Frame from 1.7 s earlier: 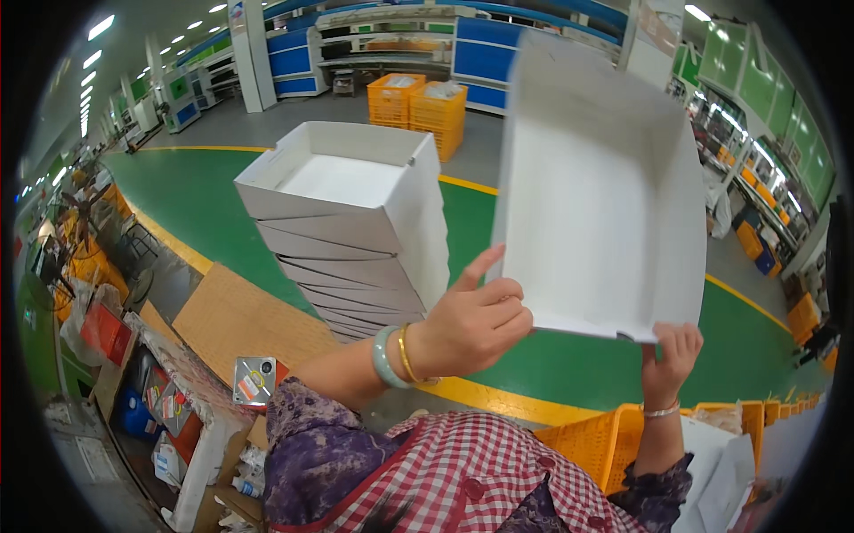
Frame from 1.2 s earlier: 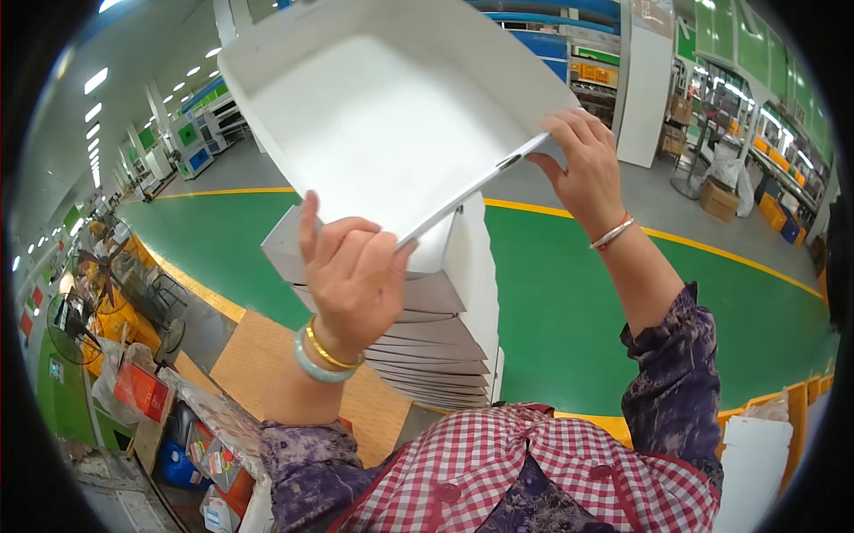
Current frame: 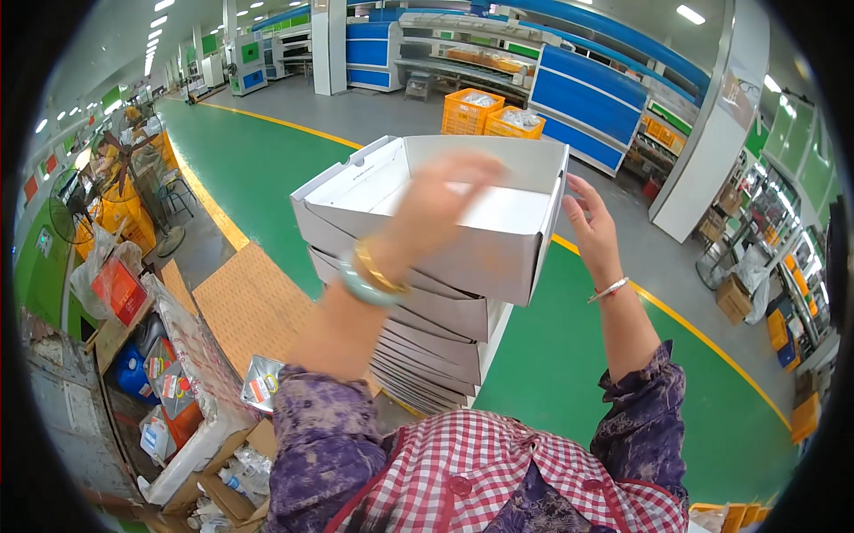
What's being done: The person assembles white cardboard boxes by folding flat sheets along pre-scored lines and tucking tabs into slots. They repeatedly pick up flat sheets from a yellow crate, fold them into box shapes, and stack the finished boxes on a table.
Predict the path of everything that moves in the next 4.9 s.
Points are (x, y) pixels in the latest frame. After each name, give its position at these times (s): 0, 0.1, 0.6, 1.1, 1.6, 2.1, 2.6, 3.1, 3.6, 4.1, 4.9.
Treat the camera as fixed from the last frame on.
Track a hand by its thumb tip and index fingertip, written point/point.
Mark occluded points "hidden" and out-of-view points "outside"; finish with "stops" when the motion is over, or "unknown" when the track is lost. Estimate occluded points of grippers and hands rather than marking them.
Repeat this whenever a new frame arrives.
white folded cardboard box: (438, 220) (436, 212) (438, 205) (442, 202) (456, 171) (456, 171) hidden hidden hidden hidden hidden
white die-cut cardboard box blank: outside outside outside outside outside outside outside (718, 528) (717, 523) (708, 525) (718, 511)
left hand: (482, 168)/(481, 159) (364, 126)/(367, 123) (306, 166)/(313, 183) (317, 173)/(319, 183) (284, 173)/(287, 160) (546, 347)/(551, 339) (623, 431)/(617, 434) (675, 427)/(687, 418) (706, 457)/(713, 458) (746, 426)/(740, 434) (752, 451)/(748, 455)
right hand: (563, 202)/(571, 176) (557, 214)/(567, 181) (532, 250)/(556, 204) (521, 255)/(548, 209) (544, 300)/(548, 291) (586, 446)/(585, 445) outside outside unknown

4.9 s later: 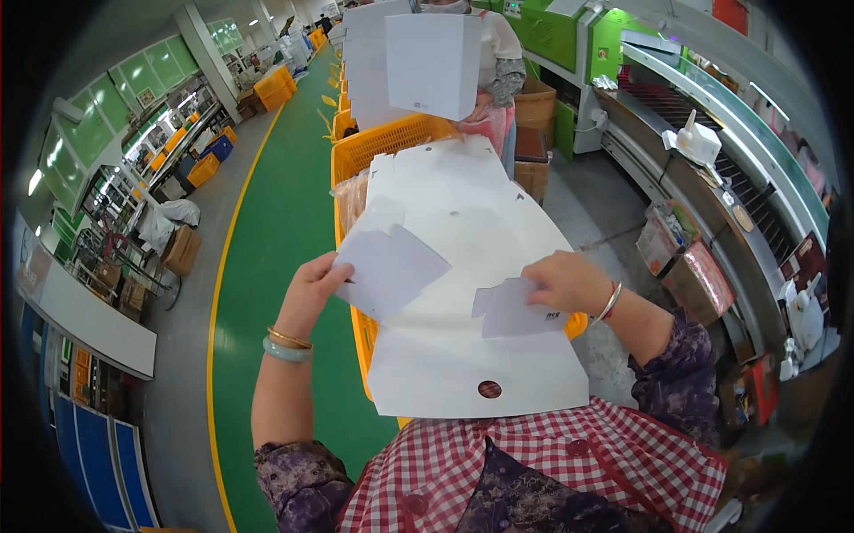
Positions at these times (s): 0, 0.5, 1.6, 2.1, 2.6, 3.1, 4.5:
white die-cut cardboard box blank: (460, 286) (482, 301) (470, 327) (464, 356) (472, 360) (497, 335) (491, 305)
left hand: (347, 268)/(354, 269) (410, 280)/(402, 280) (425, 310)/(419, 310) (431, 359)/(430, 346) (454, 349)/(453, 337) (408, 364)/(403, 326) (403, 341)/(402, 333)
right hand: (535, 298)/(535, 285) (534, 261)/(534, 249) (522, 308)/(526, 298) (521, 346)/(526, 332) (527, 346)/(537, 338) (551, 349)/(563, 330) (572, 337)/(564, 321)

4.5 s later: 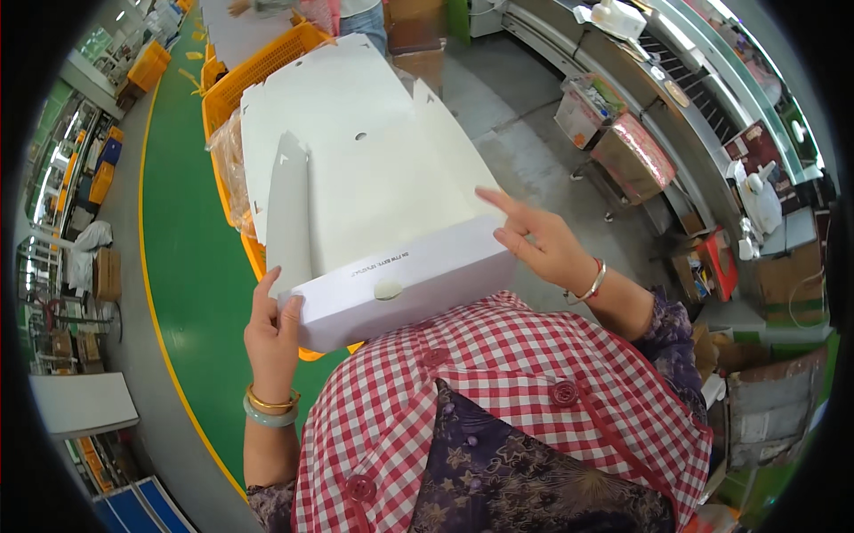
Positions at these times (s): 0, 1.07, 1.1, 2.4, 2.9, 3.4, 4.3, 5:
white die-cut cardboard box blank: (380, 227) (342, 228) (340, 231) (327, 239) (328, 235) (333, 239) (337, 238) (308, 222)
left hand: (293, 300)/(290, 290) (364, 355)/(357, 356) (365, 355)/(358, 356) (366, 350)/(361, 350) (360, 358)/(360, 353) (370, 372)/(370, 369) (384, 360)/(382, 349) (390, 196)/(368, 205)
right hand: (500, 245)/(484, 224) (448, 305)/(437, 294) (447, 305)/(436, 293) (450, 287)/(453, 275) (446, 291)/(450, 279) (455, 293)/(459, 284) (444, 305)/(435, 298) (385, 339)/(383, 335)

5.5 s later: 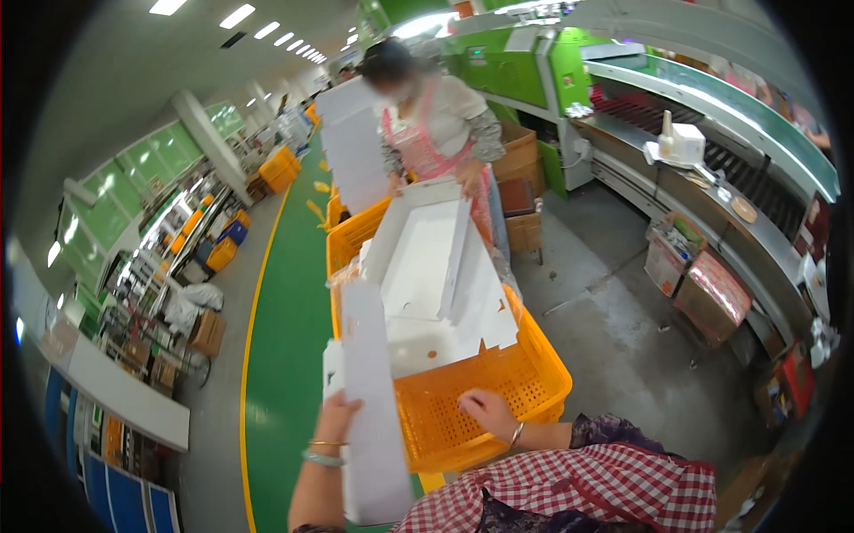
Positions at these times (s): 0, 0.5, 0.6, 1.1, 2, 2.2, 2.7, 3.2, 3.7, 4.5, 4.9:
white die-cut cardboard box blank: (367, 400) (289, 392) (282, 406) (281, 447) (223, 440) (213, 440) (208, 395) (201, 329) (204, 299) (222, 264) (226, 246)
left hand: (362, 404)/(360, 395) (255, 474)/(254, 460) (257, 473)/(258, 461) (246, 468)/(250, 460) (204, 441)/(203, 440) (198, 441)/(194, 439) (196, 394)/(196, 395) (195, 332)/(197, 332) (203, 295)/(206, 296) (218, 262)/(220, 263) (224, 243)/(226, 244)
right hand: (463, 404)/(460, 403) (378, 303)/(360, 303) (352, 303)/(328, 303) (299, 356)/(298, 358) (235, 422)/(240, 410) (228, 427)/(230, 411) (212, 382)/(215, 375) (202, 305)/(203, 304) (206, 281)/(209, 280) (224, 254)/(227, 252) (228, 237)/(231, 236)

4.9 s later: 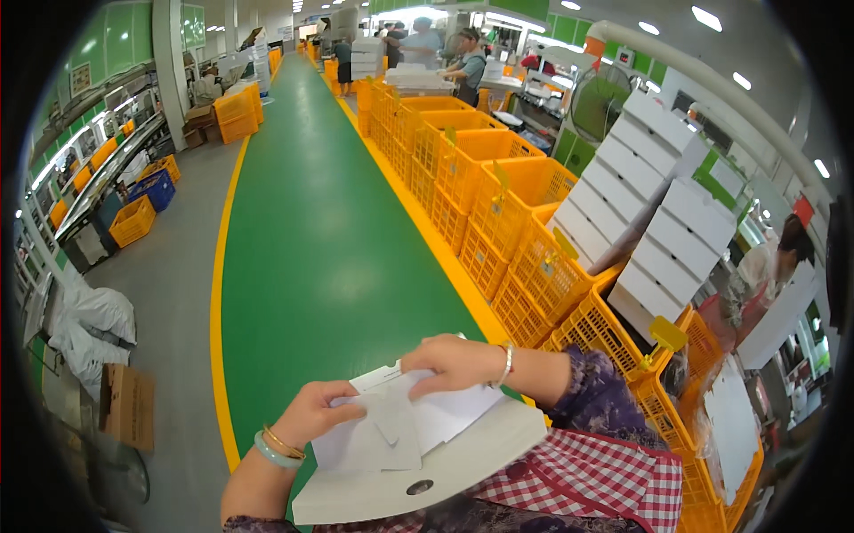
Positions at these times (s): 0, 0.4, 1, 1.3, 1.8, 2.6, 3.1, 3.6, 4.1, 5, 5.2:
white die-cut cardboard box blank: (414, 446) (331, 339) (332, 222) (331, 198) (336, 205) (370, 346) (396, 485) outside outside outside outside
left hand: (362, 414)/(362, 411) (305, 310)/(308, 310) (308, 205)/(307, 206) (313, 194)/(315, 185) (316, 212)/(326, 196) (352, 297)/(361, 291) (407, 431)/(429, 433) (502, 468)/(514, 505) (547, 526)/outside outside outside
right hand: (411, 400)/(407, 381) (349, 319)/(361, 305) (336, 216)/(339, 197) (335, 205)/(346, 186) (330, 228)/(350, 207) (370, 428)/(382, 437) outside outside outside unknown

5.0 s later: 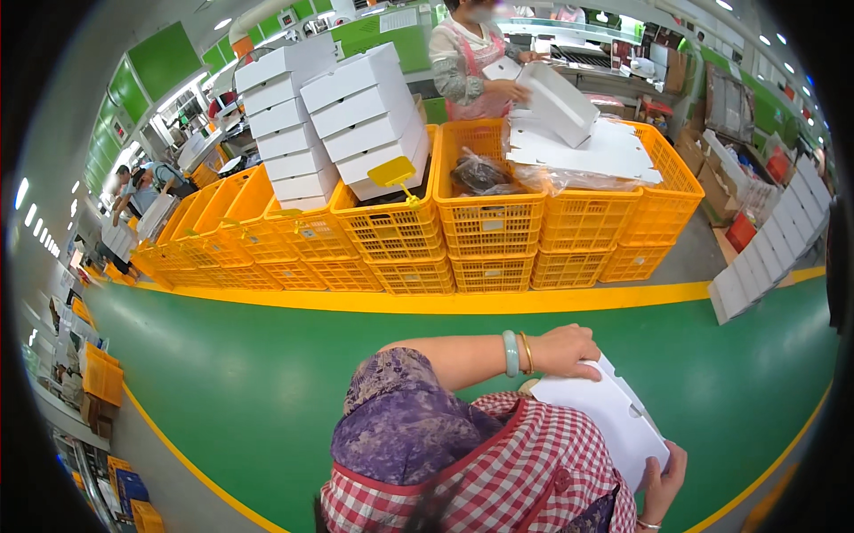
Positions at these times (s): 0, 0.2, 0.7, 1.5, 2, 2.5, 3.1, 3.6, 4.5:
white die-cut cardboard box blank: (607, 420) (638, 380) (656, 333) (658, 368) (668, 391) (675, 385) (668, 385) (659, 389) (663, 383)
left hand: (594, 380)/(583, 367) (625, 350)/(610, 340) (639, 308)/(627, 300) (619, 409)/(620, 385) (614, 417)/(616, 391) (625, 415)/(629, 390) (623, 402)/(625, 379) (621, 401)/(624, 375) (631, 400)/(631, 378)
right hand: (655, 461)/(668, 447) (682, 429)/(691, 428) (700, 373)/(704, 386) (670, 458)/(678, 455) (682, 472)/(683, 482) (684, 471)/(677, 482) (688, 458)/(684, 470) (688, 452)/(679, 460) (689, 450)/(684, 464)

